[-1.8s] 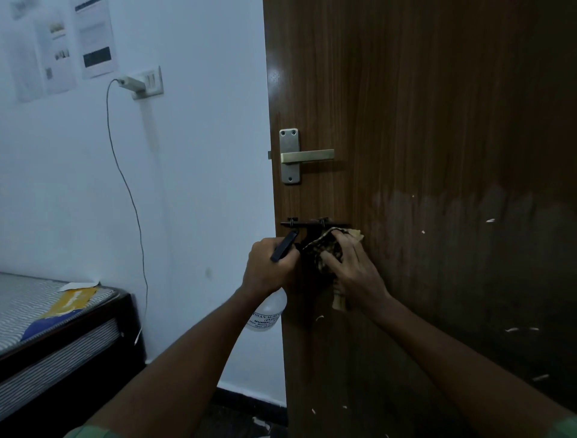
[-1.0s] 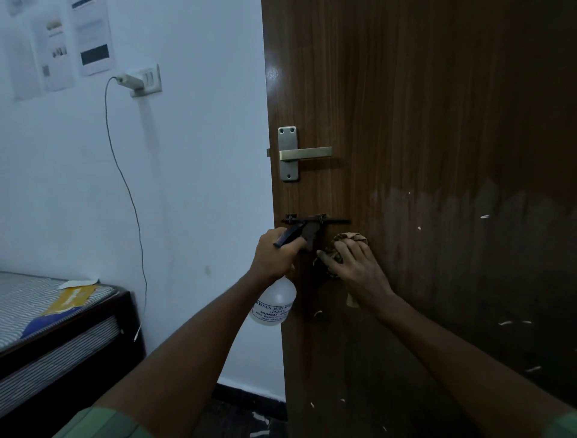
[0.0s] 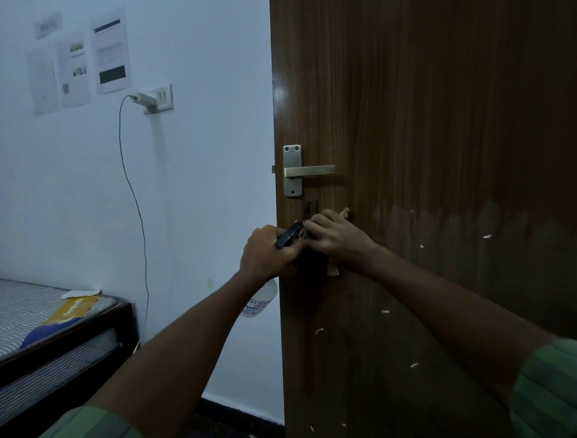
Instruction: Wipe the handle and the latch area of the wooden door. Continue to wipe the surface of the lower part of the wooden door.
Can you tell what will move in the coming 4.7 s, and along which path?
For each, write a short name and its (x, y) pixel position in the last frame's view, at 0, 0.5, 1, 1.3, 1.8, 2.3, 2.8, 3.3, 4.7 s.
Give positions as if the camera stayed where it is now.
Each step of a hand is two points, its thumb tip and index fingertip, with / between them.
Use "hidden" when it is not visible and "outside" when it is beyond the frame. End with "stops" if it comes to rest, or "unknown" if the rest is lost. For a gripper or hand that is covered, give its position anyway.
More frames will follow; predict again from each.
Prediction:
white spray bottle with black nozzle: (263, 287) (268, 285) (275, 298) (284, 318) (308, 313) (349, 314) (366, 311) (396, 290) (406, 294)
tan patterned cloth: (325, 233) (336, 196) (357, 225) (358, 244) (360, 234) (386, 206) (397, 241) (435, 256) (461, 203)
metal bolt latch with hasp: (310, 213) (311, 237) stops
left hand: (300, 239)/(288, 254) (299, 238)/(290, 252) (314, 248)/(303, 263) (320, 268)/(309, 284) (338, 265)/(331, 280) (387, 264)/(377, 276) (398, 257)/(391, 273) (426, 234)/(416, 252) (436, 237)/(424, 253)
right hand: (319, 244)/(303, 235) (340, 201)/(338, 183) (370, 231)/(359, 212) (369, 256)/(362, 236) (364, 241)/(364, 228) (403, 209)/(386, 197) (414, 262)/(396, 238) (435, 249)/(421, 237) (486, 211)/(474, 192)

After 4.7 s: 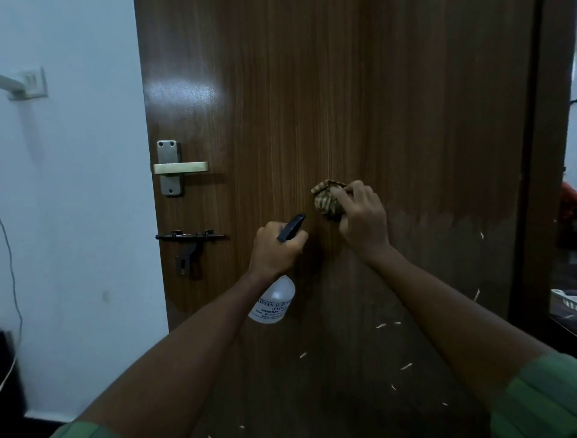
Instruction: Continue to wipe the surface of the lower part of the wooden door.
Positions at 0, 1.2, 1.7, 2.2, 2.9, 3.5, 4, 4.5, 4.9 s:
white spray bottle with black nozzle: (276, 289) (336, 282) (360, 282) (380, 284) (412, 282) (440, 274) (454, 280) (451, 302) (443, 346)
tan patterned cloth: (329, 199) (380, 198) (395, 203) (405, 247) (456, 215) (484, 239) (494, 228) (486, 256) (495, 243)
left hand: (301, 232)/(295, 247) (359, 228)/(352, 243) (379, 227)/(371, 243) (394, 231)/(388, 248) (424, 232)/(426, 247) (457, 226)/(456, 240) (477, 229)/(474, 244) (483, 248)/(472, 265) (475, 293)/(457, 310)
right hand: (349, 206)/(338, 189) (390, 228)/(385, 196) (408, 224)/(396, 198) (417, 257)/(408, 245) (475, 223)/(464, 205) (491, 251)/(492, 229) (516, 239)/(506, 218) (498, 265)/(496, 238) (527, 260)/(510, 226)

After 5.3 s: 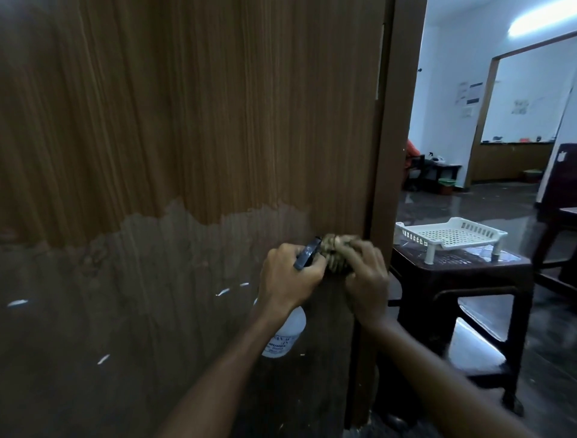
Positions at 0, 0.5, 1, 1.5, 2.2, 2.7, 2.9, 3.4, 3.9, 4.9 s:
white spray bottle with black nozzle: (288, 322) (292, 325) (283, 351) (245, 379) (224, 367) (206, 341) (196, 350) (140, 388) (114, 396) outside
tan patterned cloth: (337, 252) (335, 266) (309, 215) (303, 215) (282, 206) (259, 213) (243, 279) (209, 285) (178, 279) (56, 261)
left hand: (316, 257)/(303, 275) (319, 260)/(308, 280) (299, 273)/(297, 296) (271, 295)/(267, 316) (250, 286)/(243, 308) (242, 253)/(243, 270) (228, 265)/(228, 289) (177, 289)/(180, 315) (150, 290)/(155, 310) (17, 317)/(29, 329)
right hand: (355, 261)/(341, 242) (342, 270)/(341, 256) (333, 230)/(323, 204) (311, 240)/(311, 202) (301, 217)/(295, 188) (279, 216)/(272, 191) (247, 284)/(245, 259) (219, 298)/(205, 269) (189, 289)/(180, 258) (69, 270)/(53, 237)

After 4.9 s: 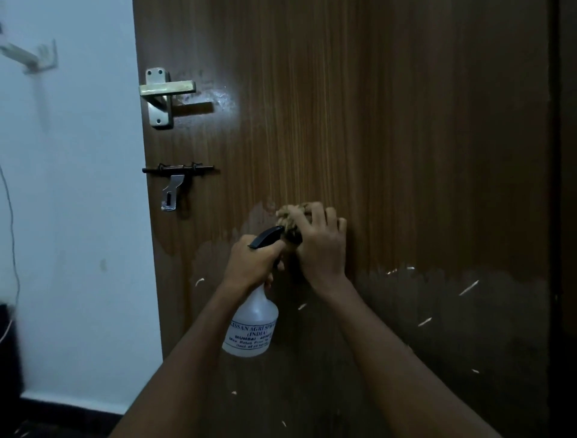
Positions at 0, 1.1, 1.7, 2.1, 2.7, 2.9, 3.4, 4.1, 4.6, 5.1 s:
white spray bottle with black nozzle: (253, 312) (189, 338) (155, 337) (128, 351) (130, 347) (121, 358) (118, 414) (127, 412) (147, 391) (176, 376)
tan patterned cloth: (293, 222) (240, 225) (209, 236) (195, 233) (164, 239) (147, 266) (153, 271) (162, 303) (198, 275) (210, 286)
left hand: (280, 246)/(283, 255) (221, 272)/(215, 288) (189, 263)/(186, 280) (167, 274)/(163, 294) (151, 269)/(154, 288) (140, 284)/(140, 306) (156, 340)/(135, 362) (152, 338)/(145, 364) (171, 325)/(168, 344) (197, 312)/(197, 328)
right hand: (297, 230)/(295, 206) (247, 245)/(236, 210) (220, 246)/(205, 216) (206, 247)/(195, 215) (177, 253)/(166, 226) (163, 268)/(149, 254) (180, 263)/(155, 243) (187, 304)/(176, 284) (217, 285)/(213, 262) (234, 296)/(227, 276)

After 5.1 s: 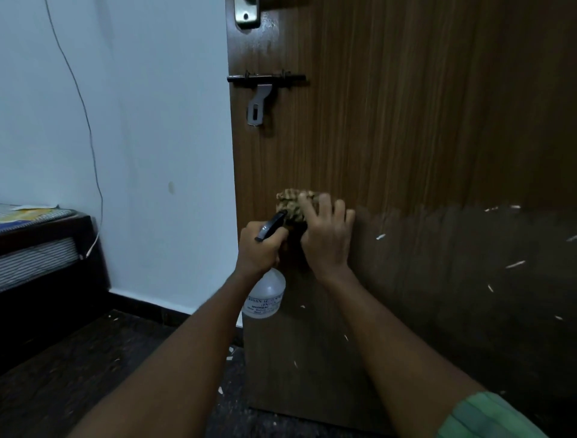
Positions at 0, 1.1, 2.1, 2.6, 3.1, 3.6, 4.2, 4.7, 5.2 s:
white spray bottle with black nozzle: (265, 283) (303, 279) (356, 287) (373, 289) (408, 288) (442, 280) (470, 286) (498, 300) (528, 305)
tan patterned cloth: (294, 207) (352, 280) (400, 288) (426, 264) (457, 251) (486, 265) (512, 277) (530, 283) outside
left hand: (282, 229)/(281, 245) (330, 229)/(327, 245) (388, 236)/(385, 252) (405, 234)/(403, 250) (439, 233)/(439, 250) (478, 225)/(478, 242) (509, 229)/(508, 245) (542, 245)/(541, 264) (570, 249)/(574, 267)
right hand: (317, 219)/(311, 198) (364, 291)/(358, 264) (418, 296)/(408, 269) (435, 278)/(438, 257) (464, 267)/(461, 243) (480, 279)/(478, 251) (516, 290)/(518, 262) (538, 293)/(543, 265) outside

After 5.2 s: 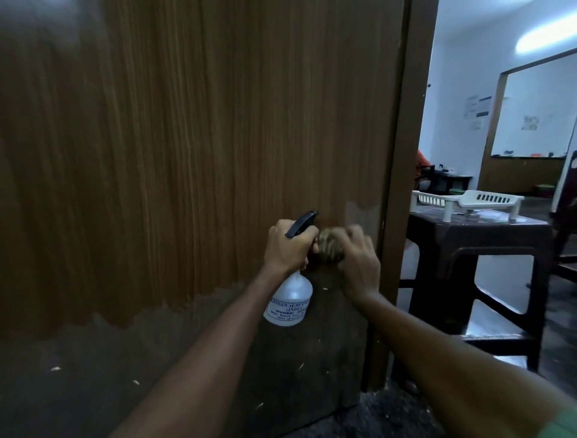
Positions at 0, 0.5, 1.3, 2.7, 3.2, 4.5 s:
white spray bottle with black nozzle: (290, 289) (316, 288) (329, 310) (295, 360) (287, 359) (206, 377)
tan patterned cloth: (330, 246) (353, 223) (366, 259) (341, 288) (325, 277) (265, 318)
left hand: (312, 232)/(315, 247) (333, 232)/(336, 247) (349, 257)/(350, 273) (320, 305)/(306, 321) (305, 300)/(296, 317) (236, 307)/(226, 325)
right hand: (336, 253)/(335, 232) (370, 234)/(359, 213) (383, 273)/(371, 252) (352, 301)/(342, 277) (332, 292)/(329, 265) (272, 330)/(256, 304)

